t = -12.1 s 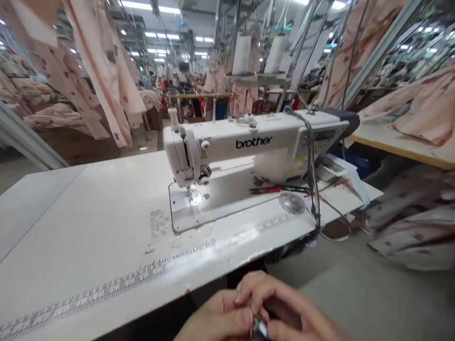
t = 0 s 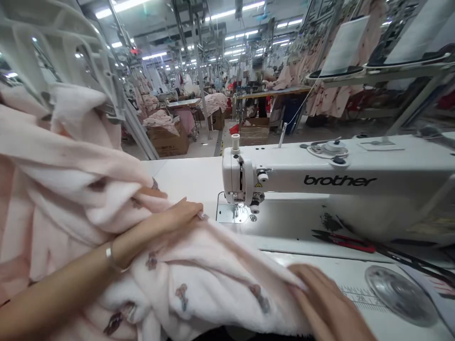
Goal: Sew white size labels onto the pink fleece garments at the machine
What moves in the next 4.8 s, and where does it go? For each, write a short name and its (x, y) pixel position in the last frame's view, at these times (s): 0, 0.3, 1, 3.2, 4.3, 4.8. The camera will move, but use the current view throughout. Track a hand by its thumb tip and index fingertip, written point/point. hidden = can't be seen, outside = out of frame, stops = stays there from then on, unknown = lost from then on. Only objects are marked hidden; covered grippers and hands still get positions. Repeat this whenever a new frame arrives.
pink fleece garment: (135, 237) (141, 222) (144, 217) (139, 214) (160, 224) (169, 212)
white size label: hidden hidden hidden (239, 283) (226, 223) (239, 225)
left hand: (201, 216)/(199, 220) (197, 209)/(202, 208) (206, 207)/(214, 193) (220, 266)/(229, 275) (225, 220)/(225, 223) (238, 221)/(233, 226)
right hand: (299, 288)/(290, 280) (307, 280)/(302, 248) (256, 215)/(255, 212) unknown

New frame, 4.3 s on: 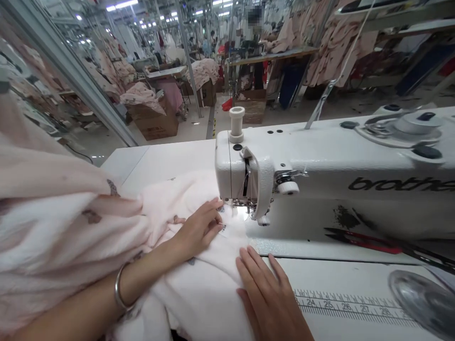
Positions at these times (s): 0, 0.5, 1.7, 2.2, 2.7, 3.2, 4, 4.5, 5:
pink fleece garment: (135, 242) (141, 231) (146, 229) (145, 231) (103, 236) (87, 233) (29, 254) (20, 245) (20, 236)
white size label: (222, 226) (239, 232) (229, 223) (229, 225) (204, 208) (193, 211) (162, 219) (159, 244) (176, 291)
left hand: (221, 223)/(221, 226) (237, 228)/(232, 233) (223, 218)/(226, 218) (224, 218)/(227, 219) (198, 204)/(198, 207) (217, 186)/(215, 188) (158, 221)/(158, 224) (149, 243)/(148, 246) (161, 289)/(163, 290)
right hand: (243, 282)/(235, 259) (271, 268)/(263, 245) (245, 251)/(242, 232) (248, 252)/(246, 238) (254, 310)/(237, 284) (241, 296)/(225, 297) (191, 277)/(179, 280) (194, 250)/(192, 258) (198, 250)/(195, 259)

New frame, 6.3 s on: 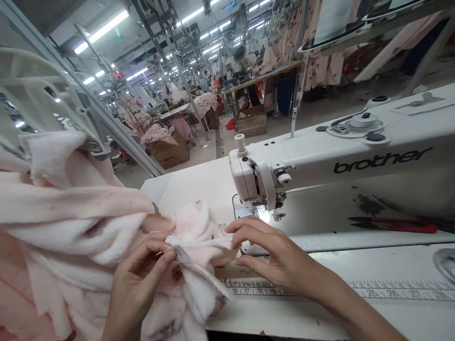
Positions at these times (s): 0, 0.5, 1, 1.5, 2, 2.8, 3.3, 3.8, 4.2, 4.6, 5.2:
pink fleece garment: (124, 237) (127, 228) (121, 229) (117, 236) (114, 238) (119, 236) (120, 235) (115, 244) (108, 257) (111, 253) (105, 252)
white size label: (182, 255) (172, 247) (171, 240) (160, 250) hidden hidden hidden hidden (205, 273) (209, 268) (210, 271)
left hand: (172, 253)/(167, 257) (166, 247)/(161, 248) (166, 240)/(162, 241) (159, 250)/(158, 253) (159, 245)/(158, 250) (164, 240)/(162, 243) (168, 237)/(166, 239) (172, 252)/(172, 256) (196, 272)/(198, 269) (202, 271)/(203, 269) (201, 271)/(203, 271)
right hand: (242, 257)/(235, 253) (237, 247)/(235, 245) (238, 251)/(228, 241) (232, 261)/(227, 266) (240, 263)/(238, 273) (239, 258)/(233, 270) (237, 258)/(230, 267) (248, 257)/(240, 256) (223, 267)/(214, 257) (212, 253)/(217, 258) (209, 255)/(210, 266)

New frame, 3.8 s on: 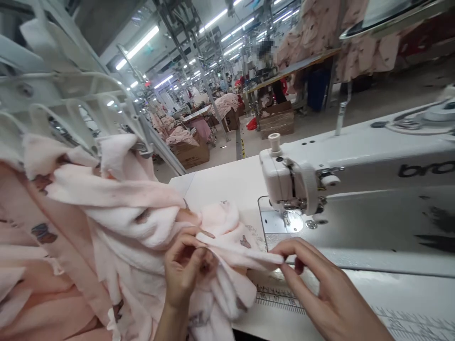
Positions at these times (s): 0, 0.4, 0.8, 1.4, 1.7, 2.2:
pink fleece garment: (156, 232) (151, 243) (153, 240) (149, 238) (155, 237) (161, 232)
white size label: hidden (237, 271) (240, 267) (241, 269) (220, 259) hidden
left hand: (203, 246)/(202, 250) (227, 269)/(230, 266) (232, 269)/(234, 267) (232, 268)/(234, 268) (209, 259)/(208, 258) (201, 256)/(200, 256)
right hand: (283, 261)/(273, 259) (256, 267)/(247, 256) (243, 251)/(248, 257) (241, 254)/(242, 264) (279, 275)/(271, 257) (286, 278)/(273, 287)

